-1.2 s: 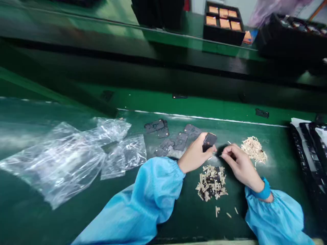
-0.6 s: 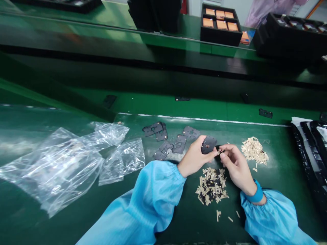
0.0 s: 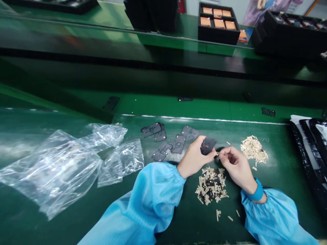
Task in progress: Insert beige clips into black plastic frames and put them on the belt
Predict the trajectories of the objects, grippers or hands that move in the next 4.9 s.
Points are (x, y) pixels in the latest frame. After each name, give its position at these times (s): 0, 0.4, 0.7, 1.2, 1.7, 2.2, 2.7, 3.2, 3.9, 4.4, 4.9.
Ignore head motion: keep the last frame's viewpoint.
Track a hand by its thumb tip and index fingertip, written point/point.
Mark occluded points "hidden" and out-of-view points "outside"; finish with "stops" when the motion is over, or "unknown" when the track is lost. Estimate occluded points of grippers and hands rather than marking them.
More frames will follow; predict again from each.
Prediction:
black plastic frame: (208, 146) (210, 147) (210, 148) (213, 151) (211, 149) (211, 149) (208, 146) stops

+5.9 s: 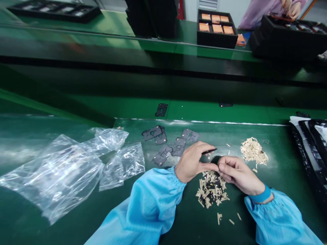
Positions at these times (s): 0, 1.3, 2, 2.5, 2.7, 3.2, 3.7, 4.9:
left hand: (220, 172)/(214, 149) (212, 147)/(204, 151) (212, 149)/(203, 151) (213, 150)/(204, 153) (213, 150)/(204, 152) (213, 150)/(205, 152) (215, 150)/(204, 152) (214, 145)/(202, 150)
right hand: (219, 166)/(222, 174) (223, 160)/(224, 165) (221, 163)/(222, 167) (220, 163)/(221, 168) (220, 164)/(221, 168) (220, 164)/(221, 167) (219, 162)/(221, 166) (222, 155)/(222, 160)

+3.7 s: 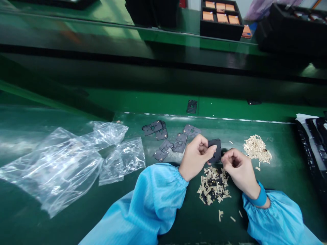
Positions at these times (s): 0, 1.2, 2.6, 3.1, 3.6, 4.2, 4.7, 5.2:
left hand: (218, 147)/(206, 149) (217, 142)/(204, 146) (219, 145)/(206, 149) (217, 144)/(212, 134) (216, 145)/(212, 142) stops
right hand: (221, 160)/(224, 163) (225, 152)/(224, 158) (224, 158)/(227, 162) (234, 148)/(233, 153) (231, 152)/(230, 149) (231, 153)/(229, 157) (230, 155)/(229, 159) (229, 155)/(228, 158)

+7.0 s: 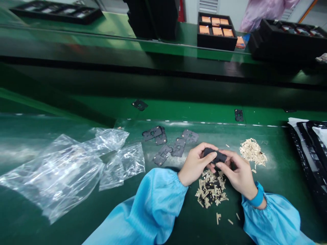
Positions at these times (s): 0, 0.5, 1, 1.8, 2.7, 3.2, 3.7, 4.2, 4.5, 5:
black plastic frame: (215, 156) (217, 145) (225, 98) stops
small beige and black clip: hidden hidden (211, 171) (217, 156) stops
left hand: (220, 154)/(216, 151) (201, 134)/(203, 134) (199, 135)/(204, 137) (217, 154)/(216, 158) (215, 158)/(218, 160) (209, 151)/(212, 156) (215, 156)/(218, 156) (214, 157)/(215, 160) stops
right hand: (218, 163)/(218, 154) (224, 149)/(225, 147) (213, 171)/(213, 173) (218, 157)/(219, 160) (219, 158)/(219, 163) (221, 158)/(221, 161) (220, 157)/(221, 161) (221, 157)/(222, 160) (221, 161)/(216, 158) (221, 160)/(217, 160)

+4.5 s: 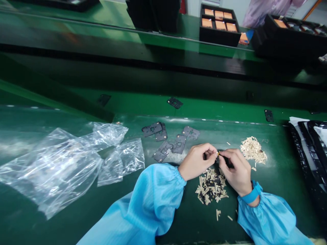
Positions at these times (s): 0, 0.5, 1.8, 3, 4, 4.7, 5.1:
black plastic frame: (175, 103) (175, 103) (175, 103) (199, 107) (215, 142) (210, 148) (210, 148)
small beige and black clip: (219, 154) (219, 154) hidden (229, 145) (225, 153) (220, 158) (219, 157)
left hand: (216, 154)/(216, 157) (216, 156)/(216, 158) (219, 170)/(216, 156) (194, 106)/(198, 106) (211, 141)/(210, 136) (215, 143)/(212, 145) (215, 144)/(212, 146)
right hand: (222, 158)/(218, 156) (222, 158)/(218, 157) (221, 168)/(222, 171) (230, 150)/(230, 155) (225, 152)/(227, 155) (220, 159)/(221, 160) (219, 160)/(220, 161)

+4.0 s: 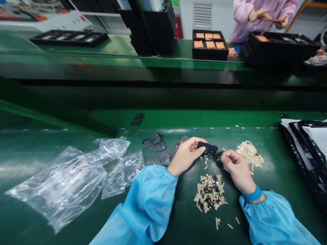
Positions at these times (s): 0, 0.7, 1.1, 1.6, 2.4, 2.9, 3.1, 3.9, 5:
black plastic frame: (207, 148) (201, 154) (201, 154) (200, 153) (201, 154) (201, 154) (202, 154) (201, 154) (203, 149)
small beige and black clip: (220, 159) (217, 164) (216, 163) (216, 163) (216, 164) (215, 164) (216, 164) (215, 164) hidden
left hand: (205, 148)/(205, 143) (210, 150)/(208, 152) (210, 150)/(208, 152) (210, 150)/(207, 152) (210, 150)/(208, 152) (210, 151)/(208, 153) (211, 151)/(208, 152) (212, 150)/(208, 152) (211, 148)/(208, 146)
right hand: (220, 158)/(222, 161) (216, 165)/(218, 166) (216, 166)/(217, 167) (217, 165)/(218, 166) (216, 165)/(217, 166) (215, 165)/(217, 166) (215, 165)/(217, 166) (212, 164)/(217, 166) (222, 153)/(225, 159)

